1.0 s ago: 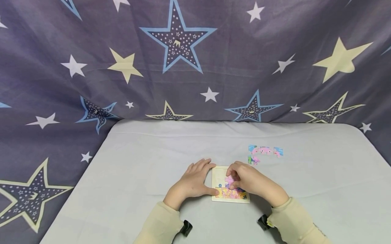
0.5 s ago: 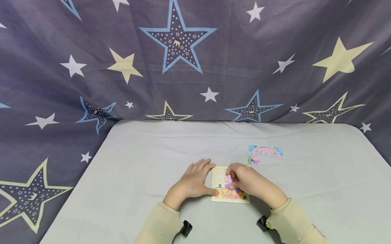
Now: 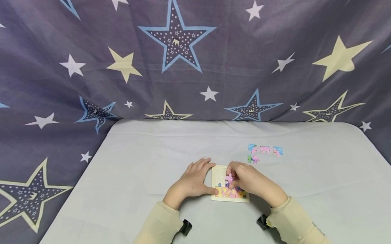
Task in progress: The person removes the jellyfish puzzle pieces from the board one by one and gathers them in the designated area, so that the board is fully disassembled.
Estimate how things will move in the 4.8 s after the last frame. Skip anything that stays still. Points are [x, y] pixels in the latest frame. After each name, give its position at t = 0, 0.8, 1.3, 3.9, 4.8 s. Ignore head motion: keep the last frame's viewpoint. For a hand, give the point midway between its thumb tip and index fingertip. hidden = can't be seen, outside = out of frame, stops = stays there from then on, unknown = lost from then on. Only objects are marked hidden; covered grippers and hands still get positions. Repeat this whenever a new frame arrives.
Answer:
pink center puzzle piece: [230, 180] [231, 177] [242, 166] hidden [265, 160]
right hand: [224, 181] [226, 176] [236, 166] [241, 161] [233, 180]

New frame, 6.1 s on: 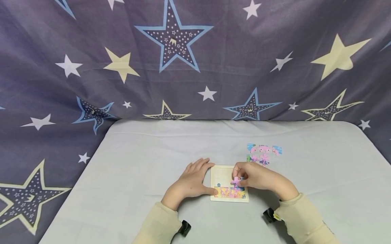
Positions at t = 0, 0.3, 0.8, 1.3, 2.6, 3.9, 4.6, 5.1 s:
pink and blue puzzle piece: [237, 181] [242, 179] [256, 169] [268, 163] [277, 159] stops
right hand: [232, 181] [236, 178] [252, 169] [263, 164] [271, 160] [237, 168] [217, 186] [216, 187]

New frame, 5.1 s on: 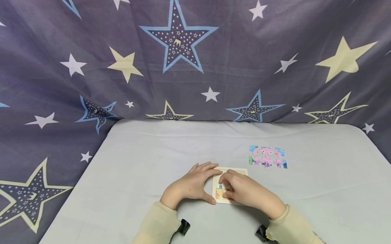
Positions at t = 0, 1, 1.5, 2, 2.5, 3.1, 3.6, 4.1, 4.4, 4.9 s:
yellow corner puzzle piece with blue tab: [220, 193] [220, 193] [221, 192] [220, 193] [224, 190] [244, 177] [258, 173] [257, 172] [256, 172] hidden
right hand: [218, 189] [219, 188] [218, 189] [218, 188] [221, 186] [241, 173] [254, 170] [253, 169] [251, 168] [245, 170]

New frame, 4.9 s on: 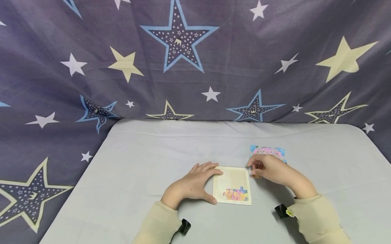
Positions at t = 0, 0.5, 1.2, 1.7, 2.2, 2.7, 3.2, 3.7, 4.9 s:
pink and orange edge puzzle piece: [232, 195] [232, 195] [230, 194] [231, 194] [230, 194] [230, 192] [234, 184] [241, 176] [271, 172]
right hand: [245, 169] [233, 180] [227, 190] [226, 194] [226, 193] [226, 192] [230, 183] [236, 176] [268, 170]

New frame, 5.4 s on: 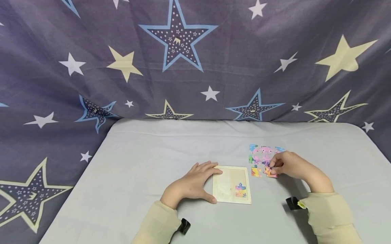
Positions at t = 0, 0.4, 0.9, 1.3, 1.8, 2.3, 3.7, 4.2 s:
multicolored corner puzzle piece: [241, 191] [241, 191] [241, 191] [241, 191] [241, 191] [240, 190] [260, 173] hidden
right hand: [267, 170] [267, 172] [265, 170] [247, 173] [235, 186] [234, 190] [256, 175] unknown

